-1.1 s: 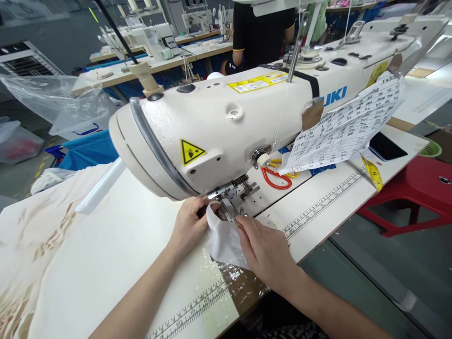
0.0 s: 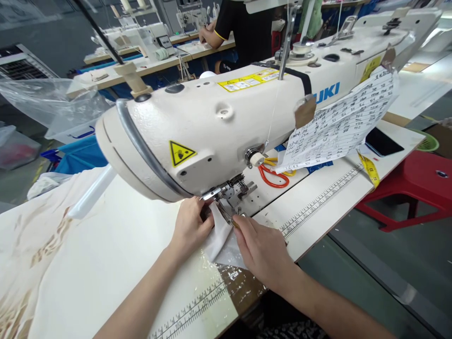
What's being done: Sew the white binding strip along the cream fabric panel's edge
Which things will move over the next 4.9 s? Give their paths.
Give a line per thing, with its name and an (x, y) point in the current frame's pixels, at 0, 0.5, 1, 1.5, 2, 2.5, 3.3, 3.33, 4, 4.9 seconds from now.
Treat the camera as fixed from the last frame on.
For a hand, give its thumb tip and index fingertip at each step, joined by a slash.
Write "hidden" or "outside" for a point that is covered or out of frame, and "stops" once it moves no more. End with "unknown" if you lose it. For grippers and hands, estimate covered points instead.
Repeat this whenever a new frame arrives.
wooden-handled awl: (233, 222) (233, 218) (231, 221) (265, 273) (259, 267) (252, 256) (243, 245) (242, 245) (239, 238) (267, 237)
cream fabric panel: (224, 242) (223, 241) (224, 244) (243, 268) (243, 268) (243, 262) (237, 247) (237, 247) (223, 245) (208, 212)
left hand: (212, 207)/(212, 207) (212, 203)/(211, 208) (208, 208)/(214, 208) (217, 224)/(224, 213) (221, 231)/(225, 211) (223, 231)/(222, 209) (225, 240)/(228, 217) (225, 239)/(227, 216) (204, 221)/(214, 205) (222, 237)/(227, 216)
right hand: (237, 229)/(231, 218) (240, 227)/(233, 220) (239, 227)/(232, 218) (278, 280)/(263, 279) (273, 272)/(253, 258) (264, 261)/(248, 247) (255, 251)/(241, 243) (254, 250)/(240, 242) (243, 245)/(233, 237) (264, 240)/(256, 241)

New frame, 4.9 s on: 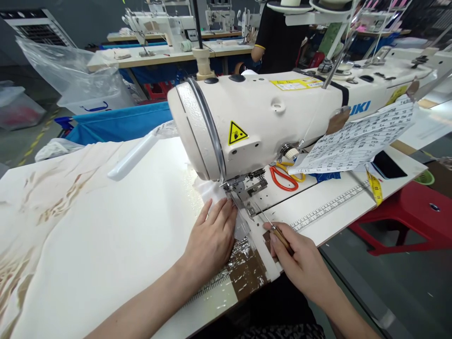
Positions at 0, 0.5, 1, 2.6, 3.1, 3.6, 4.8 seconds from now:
wooden-handled awl: (276, 232) (275, 232) (273, 226) (278, 236) hidden hidden (266, 338)
cream fabric panel: (220, 201) (214, 194) (209, 189) (211, 176) (210, 162) (202, 169) (193, 192)
white binding strip: (267, 259) (267, 259) (267, 259) (267, 259) (267, 259) (267, 259) (270, 332)
left hand: (230, 226)/(236, 208) (233, 232)/(238, 210) (232, 227)/(235, 203) (207, 165)/(214, 161) (179, 130)/(176, 124) (181, 168)/(181, 155) outside
right hand: (273, 234)/(265, 234) (273, 234)/(263, 231) (275, 233)/(268, 214) (268, 235)/(256, 228) unknown

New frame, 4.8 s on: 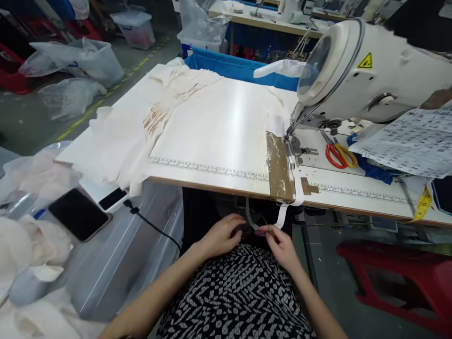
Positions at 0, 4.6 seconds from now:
white binding strip: (281, 217) (300, 159)
left hand: (242, 232)/(251, 226) (200, 128)/(204, 136)

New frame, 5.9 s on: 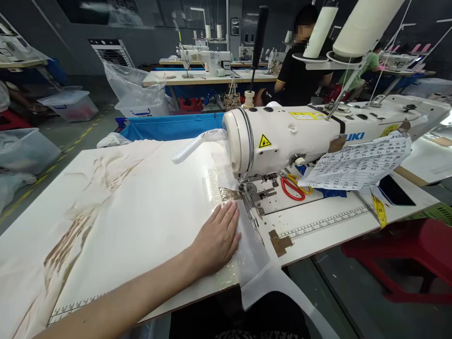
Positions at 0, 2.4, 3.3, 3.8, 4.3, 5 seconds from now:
wooden-handled awl: hidden (309, 285) (281, 259) (285, 275) (284, 270) (271, 256)
cream fabric panel: (256, 266) (266, 235) (258, 252) (257, 250) (256, 242) (252, 232)
left hand: (241, 234)/(241, 211) (247, 220)/(249, 204) (236, 210)/(244, 198) (241, 211)/(245, 199) (242, 211)/(246, 196) (243, 215)/(248, 200)

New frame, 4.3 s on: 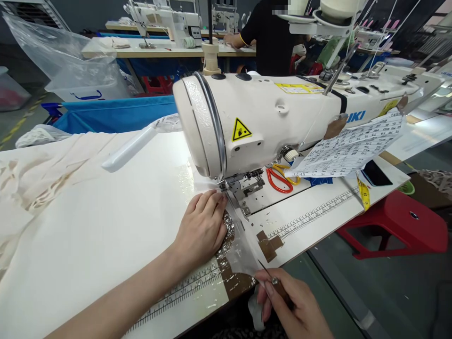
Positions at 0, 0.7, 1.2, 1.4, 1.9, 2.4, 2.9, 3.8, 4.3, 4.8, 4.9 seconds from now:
wooden-handled awl: (275, 282) (260, 270) (275, 327) (252, 296) (242, 214) (238, 213) (237, 214) (247, 232) (261, 254) (276, 278) (282, 288)
cream fabric panel: (242, 252) (236, 242) (238, 257) (230, 238) (223, 213) (220, 210) (221, 211) (230, 222) (261, 279) (261, 277) (263, 295)
left hand: (224, 216)/(227, 197) (225, 221)/(230, 201) (215, 199)/(221, 203) (213, 199)/(223, 197) (219, 200)/(221, 199) (219, 199)/(220, 198) (222, 198)/(217, 198) (218, 205)/(229, 202) (216, 215)/(230, 201) stops
right hand: (267, 281)/(252, 280) (255, 274)/(242, 269) outside/(237, 307) (254, 298)/(231, 282) (247, 223)/(239, 211) (245, 222)/(237, 211) (244, 221)/(236, 210) (257, 244)/(247, 232) unknown

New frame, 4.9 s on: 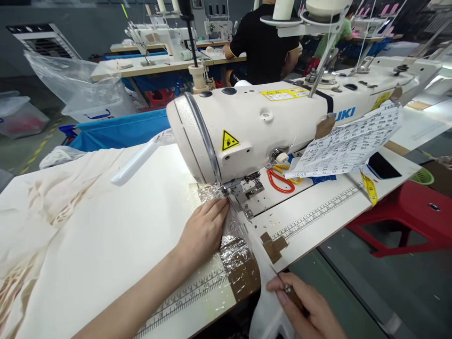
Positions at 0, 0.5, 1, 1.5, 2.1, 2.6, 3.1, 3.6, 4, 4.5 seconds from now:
wooden-handled awl: (288, 289) (281, 273) (271, 257) (259, 240) (252, 230) (242, 236) (245, 243) (243, 215) (241, 213) (240, 212)
cream fabric panel: (268, 297) (260, 295) (255, 280) (248, 263) (241, 254) (230, 250) (230, 240) (227, 228) stops
left hand: (219, 218)/(233, 203) (221, 215)/(232, 204) (220, 213)/(234, 206) (220, 214)/(231, 205) (221, 215)/(229, 204) (222, 212)/(229, 201) (223, 199)/(224, 202) stops
right hand: (279, 290)/(268, 290) (271, 278)/(260, 279) (265, 260)/(254, 254) (257, 243)/(246, 235) (250, 233)/(240, 228) (239, 239)/(227, 231) (245, 248)/(237, 236) (247, 223)/(240, 216) stops

